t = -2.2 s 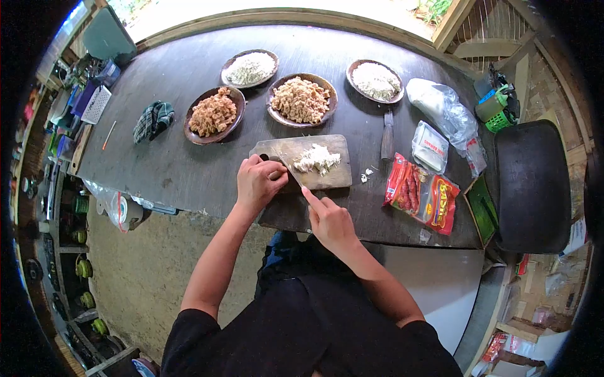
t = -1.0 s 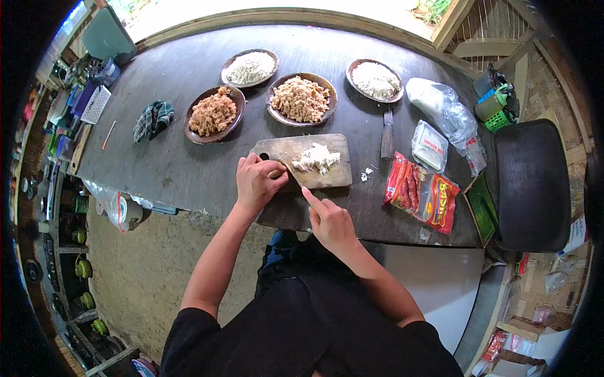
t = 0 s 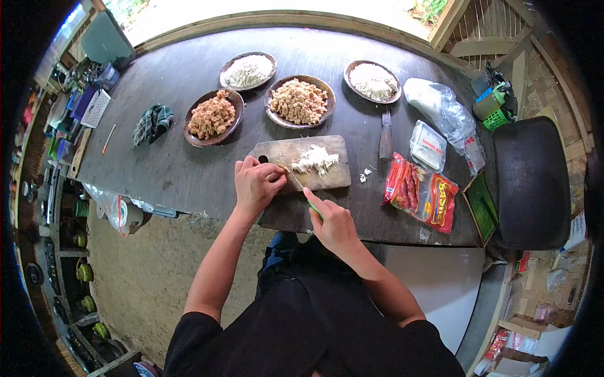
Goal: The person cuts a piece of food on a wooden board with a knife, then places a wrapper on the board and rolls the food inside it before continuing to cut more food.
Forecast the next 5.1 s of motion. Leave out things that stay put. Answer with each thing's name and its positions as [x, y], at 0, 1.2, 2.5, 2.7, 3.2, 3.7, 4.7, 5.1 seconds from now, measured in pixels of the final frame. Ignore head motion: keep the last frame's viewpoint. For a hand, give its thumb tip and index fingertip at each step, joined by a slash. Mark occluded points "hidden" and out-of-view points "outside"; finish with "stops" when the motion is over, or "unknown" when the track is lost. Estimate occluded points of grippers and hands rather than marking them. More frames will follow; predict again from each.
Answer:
right hand: [312, 210]/[306, 187] [313, 209]/[306, 185] [312, 210]/[306, 186] [309, 215]/[303, 192] [304, 215]/[301, 191] [301, 213]/[299, 189] [298, 220]/[296, 195] [302, 212]/[302, 188]

